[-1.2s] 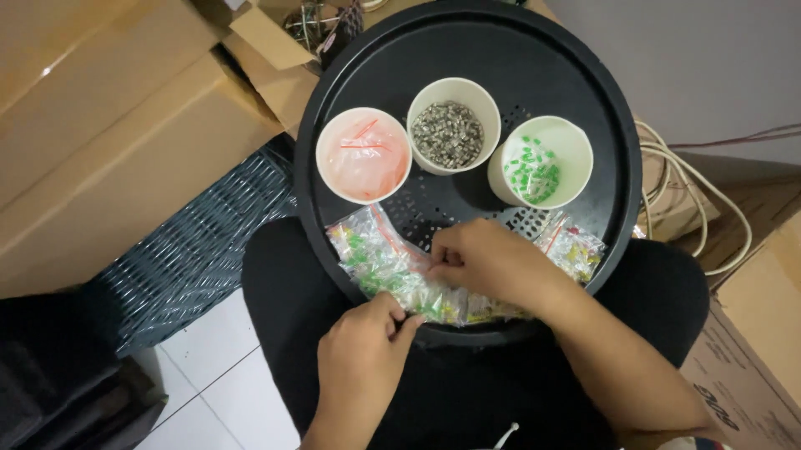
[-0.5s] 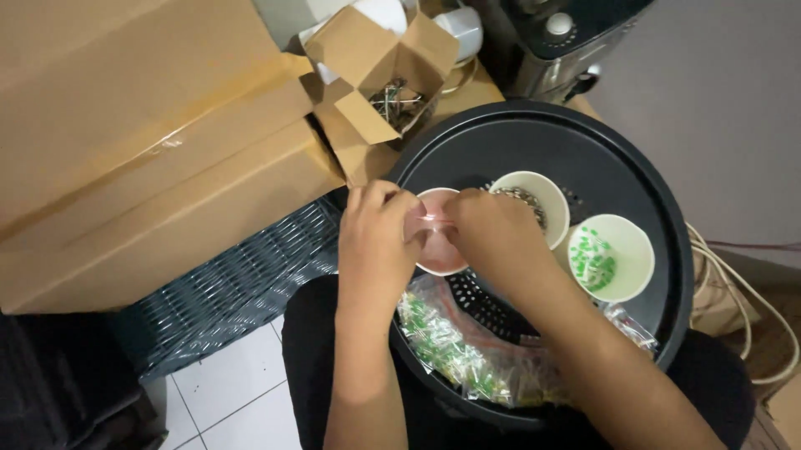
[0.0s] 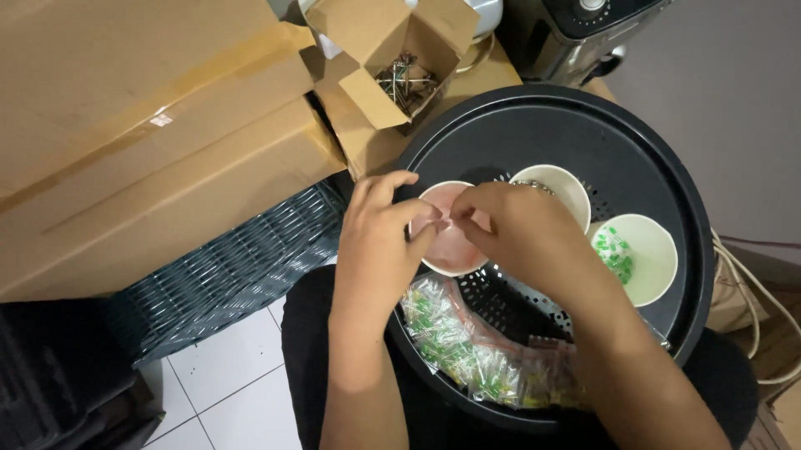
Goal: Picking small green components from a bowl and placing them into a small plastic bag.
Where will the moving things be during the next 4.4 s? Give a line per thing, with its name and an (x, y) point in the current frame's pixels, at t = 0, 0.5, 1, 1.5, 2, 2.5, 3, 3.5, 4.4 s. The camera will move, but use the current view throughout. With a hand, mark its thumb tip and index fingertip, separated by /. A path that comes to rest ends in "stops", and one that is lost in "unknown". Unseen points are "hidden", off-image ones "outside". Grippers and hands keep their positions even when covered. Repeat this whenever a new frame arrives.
small clear zip bag with red seal: (443, 226) (635, 276) (709, 311) (702, 321) (688, 327) (695, 330) (690, 324) (699, 329) (700, 335)
left hand: (435, 234)/(433, 221) (603, 272)/(594, 260) (638, 295)/(652, 270) (644, 321)/(649, 289) (641, 346)/(640, 272) (645, 339)/(636, 290) (635, 315)/(632, 279) (626, 302)/(631, 281) (643, 349)/(645, 312)
right hand: (469, 227)/(460, 214) (609, 262)/(600, 259) (646, 292)/(639, 284) (649, 279)/(646, 272) (631, 296)/(638, 273) (637, 315)/(646, 287) (639, 305)/(640, 298) (634, 306)/(638, 297) (650, 296)/(628, 270)

